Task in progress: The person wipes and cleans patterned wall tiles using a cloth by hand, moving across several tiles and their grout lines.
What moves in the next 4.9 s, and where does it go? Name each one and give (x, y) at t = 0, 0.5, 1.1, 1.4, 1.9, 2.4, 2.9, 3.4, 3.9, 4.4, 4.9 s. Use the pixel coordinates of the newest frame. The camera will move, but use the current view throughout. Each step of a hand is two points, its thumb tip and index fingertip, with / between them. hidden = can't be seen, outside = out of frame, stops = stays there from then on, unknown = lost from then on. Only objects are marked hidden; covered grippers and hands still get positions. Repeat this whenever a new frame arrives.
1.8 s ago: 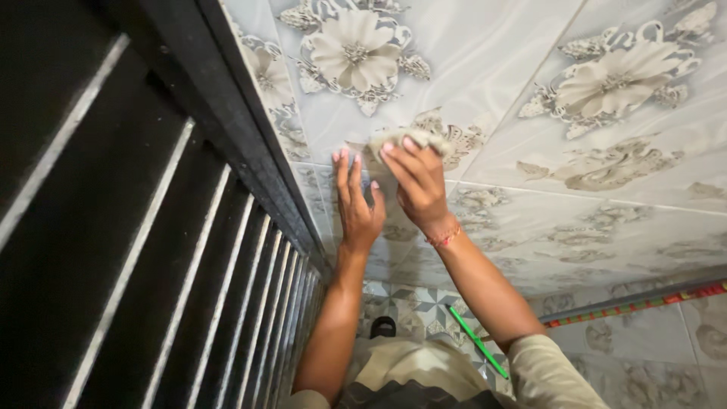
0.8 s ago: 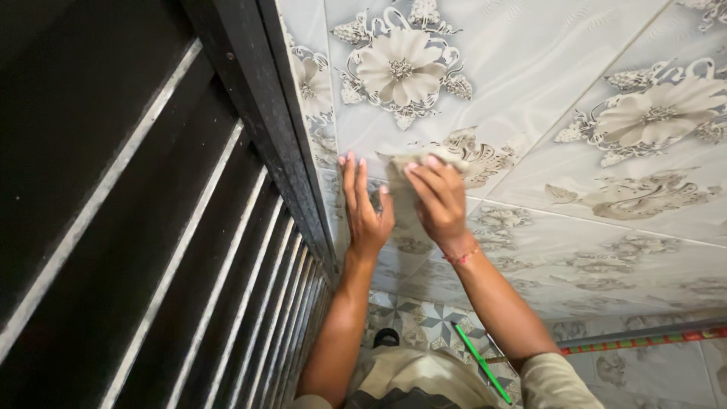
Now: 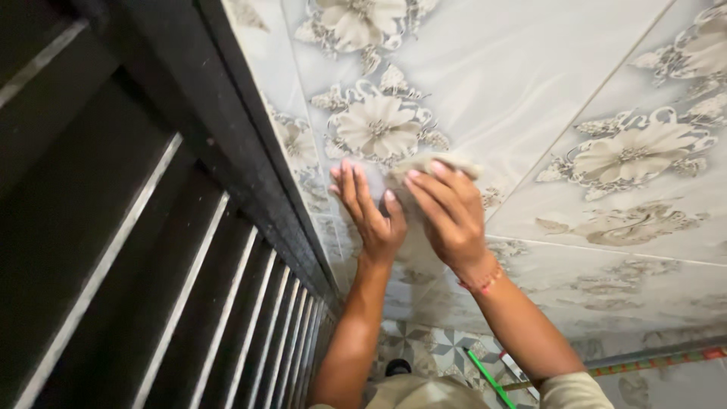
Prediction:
beige cleaning cloth: (432, 170) (411, 144) (428, 110) (368, 144) (396, 109) (387, 138) (336, 148) (348, 108) (355, 138) (324, 121) (352, 99)
left hand: (387, 194)/(356, 170) (390, 203)/(360, 182) (387, 203)/(358, 183) (388, 200)/(358, 183) (381, 203)/(354, 184) (385, 213)/(357, 192) (396, 216)/(356, 198) (383, 219)/(356, 198) (387, 220)/(360, 197) (384, 227)/(356, 206) (385, 228)/(356, 208)
right hand: (421, 198)/(410, 181) (401, 177)/(383, 156) (408, 141)/(393, 124) (365, 183)/(347, 158) (385, 148)/(368, 123) (378, 179)/(357, 154) (339, 183)/(312, 161) (333, 147)/(310, 121) (353, 175)/(328, 153) (324, 153)/(296, 133) (347, 149)/(321, 115)

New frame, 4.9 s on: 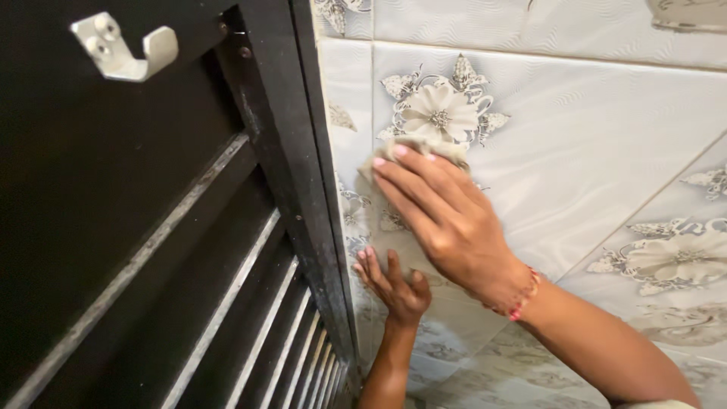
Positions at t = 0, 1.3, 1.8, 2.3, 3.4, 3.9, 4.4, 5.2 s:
beige cleaning cloth: (413, 157) (392, 211) (374, 217) (404, 198) (390, 243) (392, 233) (395, 254) (413, 262)
left hand: (417, 273)/(390, 250) (424, 275)/(382, 253) (431, 279)/(386, 264) (426, 283)/(390, 261) (390, 291)/(371, 268) (379, 293)/(367, 272) (378, 295)/(368, 274) (436, 272)/(399, 253)
right hand: (402, 205)/(381, 171) (399, 250)/(374, 225) (382, 255)/(355, 232) (399, 239)/(375, 215) (398, 278)/(374, 255) (398, 270)/(375, 247) (389, 291)/(374, 265) (472, 316)/(448, 295)

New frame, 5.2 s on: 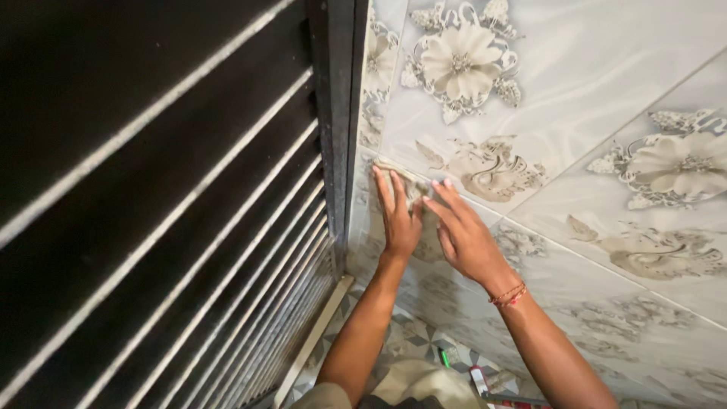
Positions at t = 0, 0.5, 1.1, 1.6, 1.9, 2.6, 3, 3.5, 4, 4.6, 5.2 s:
beige cleaning cloth: (402, 183) (385, 179) (380, 180) (378, 184) (381, 176) (384, 173) (371, 178) (376, 183) (385, 170) (379, 170) (370, 175)
left hand: (420, 197)/(392, 171) (389, 182)/(371, 162) (395, 182)/(366, 169) (396, 194)/(369, 178) (409, 184)/(384, 168) (407, 184)/(387, 165) (393, 181)/(366, 169) (394, 190)/(369, 178) (410, 184)/(392, 165) (396, 175)/(373, 158) (389, 181)/(367, 168)
right hand: (442, 226)/(426, 199) (453, 239)/(444, 214) (434, 231)/(426, 204) (429, 226)/(418, 199) (433, 226)/(422, 199) (437, 226)/(427, 200) (438, 225)/(427, 202) (438, 224)/(428, 200) (439, 223)/(426, 201) (435, 220)/(423, 201) (434, 221)/(421, 207)

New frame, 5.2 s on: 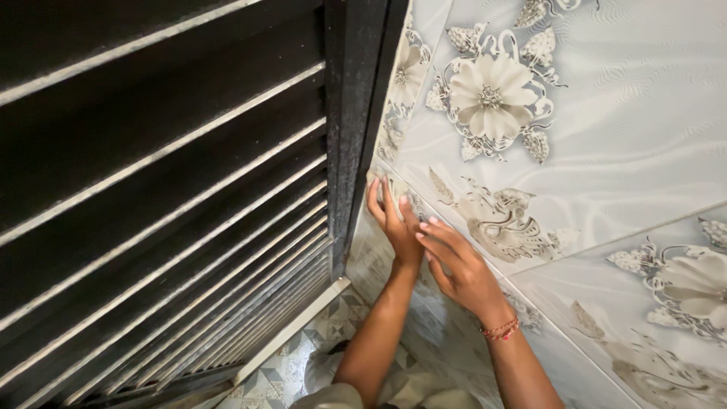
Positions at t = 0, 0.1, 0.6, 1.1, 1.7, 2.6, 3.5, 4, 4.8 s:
beige cleaning cloth: (386, 185) (391, 175) (383, 192) (395, 193) (382, 187) (384, 197) (387, 208) (370, 207) (362, 208)
left hand: (402, 198)/(386, 177) (405, 187)/(389, 165) (403, 211)/(385, 191) (411, 204)/(396, 181) (400, 195)/(382, 176) (400, 211)/(386, 191) (405, 223)/(392, 203) (378, 208)/(365, 197) (375, 216)/(360, 205)
right hand: (428, 254)/(419, 235) (428, 253)/(418, 235) (429, 256)/(419, 237) (426, 256)/(417, 237) (434, 255)/(423, 237) (432, 256)/(423, 238) (428, 257)/(418, 240) (424, 256)/(415, 239) (402, 294)/(396, 266)

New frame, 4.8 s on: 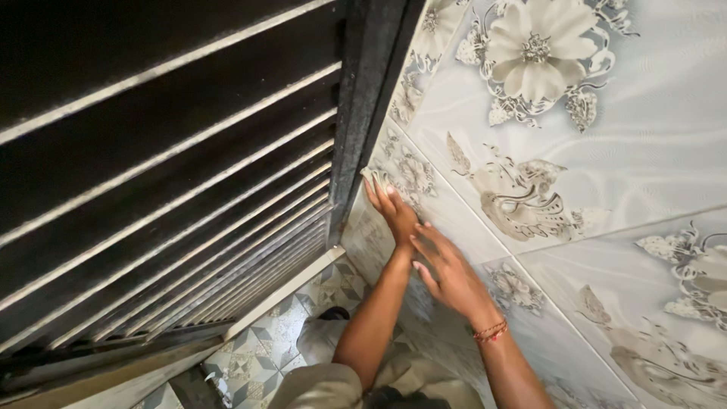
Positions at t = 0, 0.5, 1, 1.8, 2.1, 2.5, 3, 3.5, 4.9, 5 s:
beige cleaning cloth: (377, 180) (389, 191) (379, 196) (381, 198) (392, 211) (384, 183) (412, 195) (388, 201) (381, 186) (388, 195)
left hand: (391, 189)/(374, 177) (407, 208)/(390, 187) (385, 196)/(371, 188) (395, 207)/(376, 192) (407, 221)/(391, 203) (405, 199)/(386, 178) (426, 215)/(415, 193) (404, 211)/(388, 197) (396, 190)/(375, 182) (404, 199)/(383, 190)
right hand: (417, 268)/(412, 239) (433, 290)/(429, 264) (439, 304)/(434, 276) (439, 306)/(437, 278) (439, 307)/(438, 278) (437, 307)/(435, 279) (441, 305)/(438, 278) (436, 300)/(433, 275) (445, 291)/(441, 275) (446, 290)/(441, 275)

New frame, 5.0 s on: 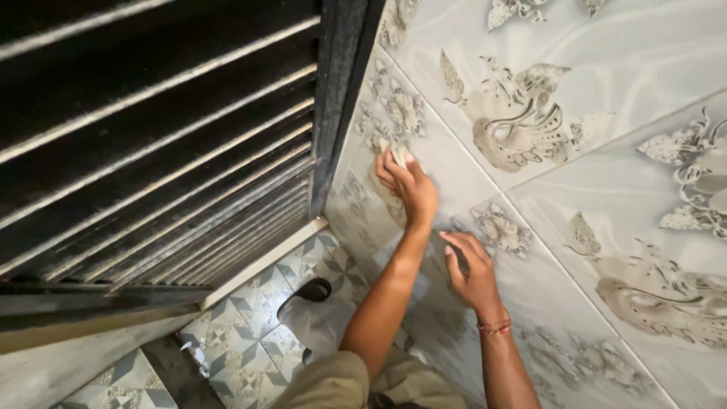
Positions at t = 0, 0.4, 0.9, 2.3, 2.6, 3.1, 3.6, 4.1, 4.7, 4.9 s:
beige cleaning cloth: (394, 152) (407, 131) (429, 177) (444, 183) (440, 158) (440, 193) (405, 172) (426, 172) (428, 180) (415, 175)
left hand: (411, 156)/(390, 147) (424, 150)/(405, 128) (441, 191)/(428, 168) (453, 197)/(446, 178) (450, 179)/(438, 155) (450, 213)/(440, 191) (422, 184)/(403, 165) (439, 186)/(424, 165) (445, 193)/(428, 175) (429, 186)/(411, 167)
right hand: (448, 250)/(444, 234) (449, 249)/(445, 234) (453, 253)/(446, 240) (453, 265)/(446, 253) (454, 264)/(451, 248) (452, 258)/(458, 233) (452, 257)/(460, 234) (449, 256)/(456, 233) stops

